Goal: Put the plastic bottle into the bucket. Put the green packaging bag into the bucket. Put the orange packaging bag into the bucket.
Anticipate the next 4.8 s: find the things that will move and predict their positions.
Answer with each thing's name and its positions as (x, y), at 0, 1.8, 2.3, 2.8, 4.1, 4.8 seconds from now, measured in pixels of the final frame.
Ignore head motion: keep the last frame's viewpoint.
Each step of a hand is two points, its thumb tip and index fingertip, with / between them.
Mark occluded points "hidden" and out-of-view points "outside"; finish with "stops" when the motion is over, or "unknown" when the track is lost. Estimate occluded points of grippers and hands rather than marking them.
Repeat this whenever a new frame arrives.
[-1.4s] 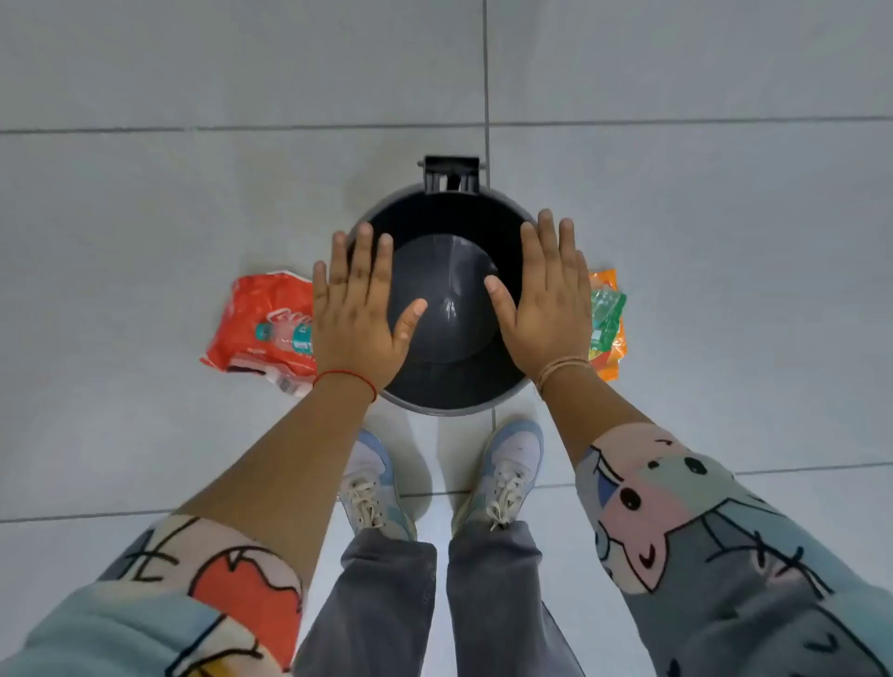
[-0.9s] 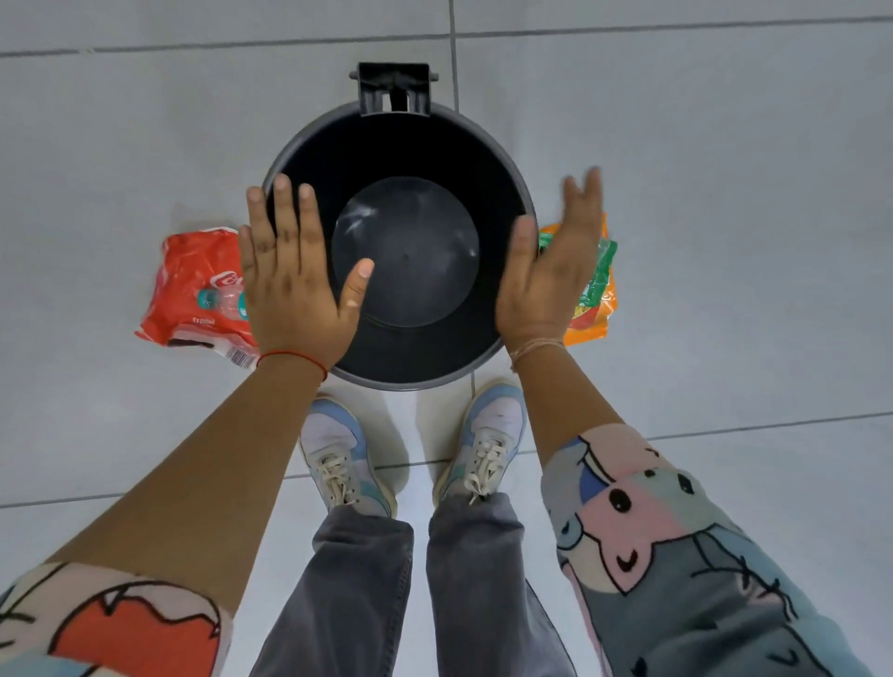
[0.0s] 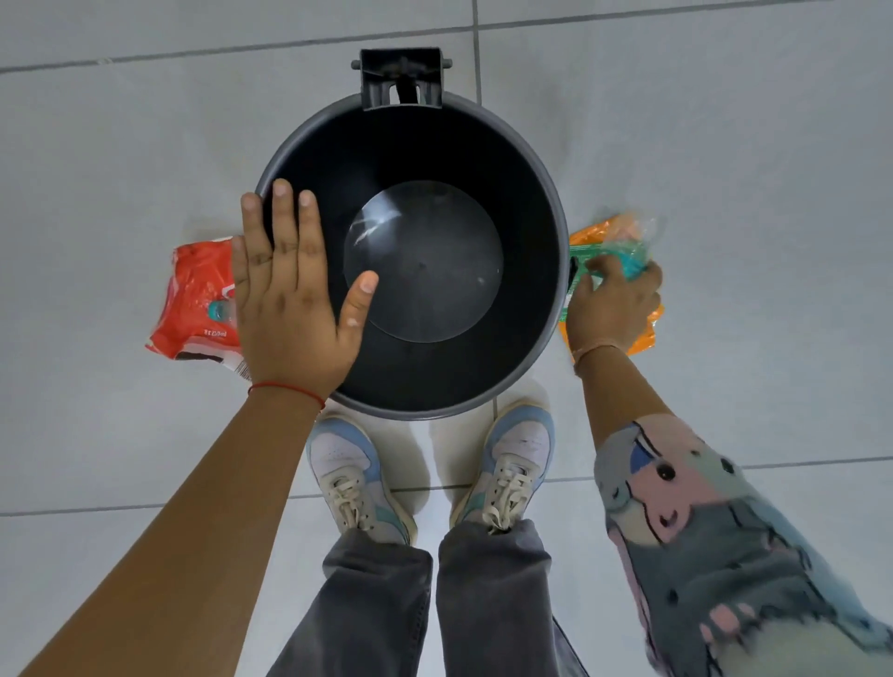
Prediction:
clear plastic bottle with teal label: (627, 255) (426, 265) (426, 265) (426, 265) (426, 265) hidden
green packaging bag: (586, 268) (586, 268) (617, 296) hidden (417, 192) (417, 192)
orange snack bag: (625, 296) (625, 296) (625, 296) (625, 296) (599, 302) (404, 213)
left hand: (368, 255)/(300, 188) (344, 252)/(282, 186) (347, 249)/(283, 189) (343, 250)/(286, 193) (358, 253)/(293, 189) (321, 246)/(278, 189)
right hand: (593, 276)/(591, 268) (581, 270)/(572, 235) (596, 269)/(590, 265) (607, 95)/(638, 69) (558, 323)/(570, 293) (362, 267)/(389, 239)

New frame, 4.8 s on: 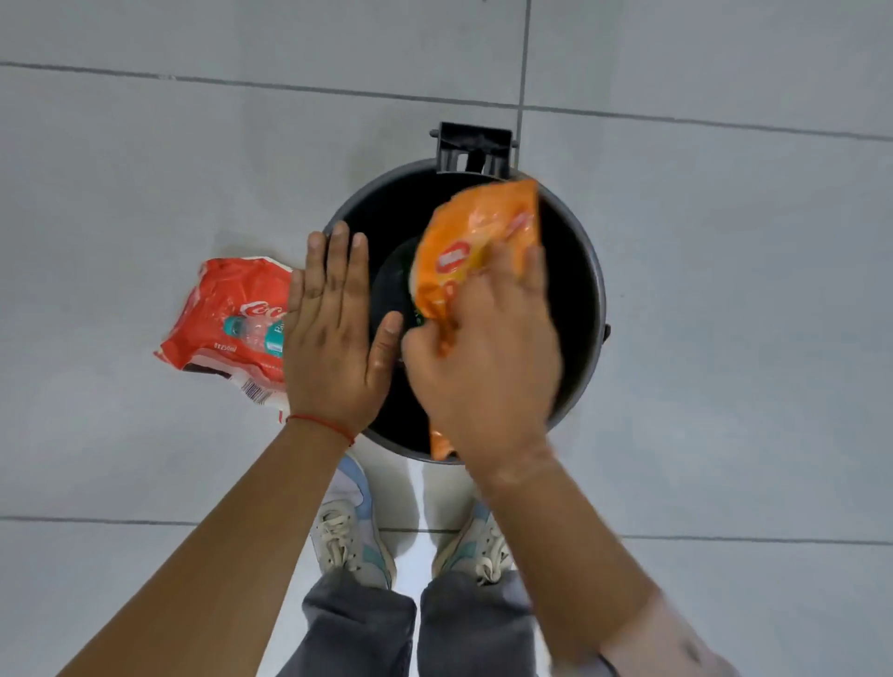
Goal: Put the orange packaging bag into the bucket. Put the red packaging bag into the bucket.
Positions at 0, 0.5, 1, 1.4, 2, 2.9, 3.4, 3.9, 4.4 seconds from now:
orange snack bag: (472, 272) (451, 324) stops
clear plastic bottle with teal label: (266, 335) (266, 335) (266, 335) (258, 343) (383, 310) (450, 272) stops
red Coca-Cola packaging bag: (237, 321) (237, 321) (237, 321) (237, 321) (237, 321) (237, 321) (264, 333) (268, 330) (219, 312)
left hand: (389, 291)/(348, 230) (395, 298)/(352, 234) (292, 324)/(268, 284) (307, 349)/(311, 309) (426, 322)/(432, 247) (221, 280)/(150, 248) (287, 367)/(221, 373) (263, 357)/(233, 361) (236, 374)/(206, 348)
right hand: (429, 317)/(450, 292) (446, 279)/(463, 250) (517, 301)/(568, 247) (514, 301)/(564, 246) (547, 296)/(582, 245) (556, 302)/(580, 247) (548, 300)/(586, 248) (550, 295)/(592, 246) (546, 298)/(584, 250)

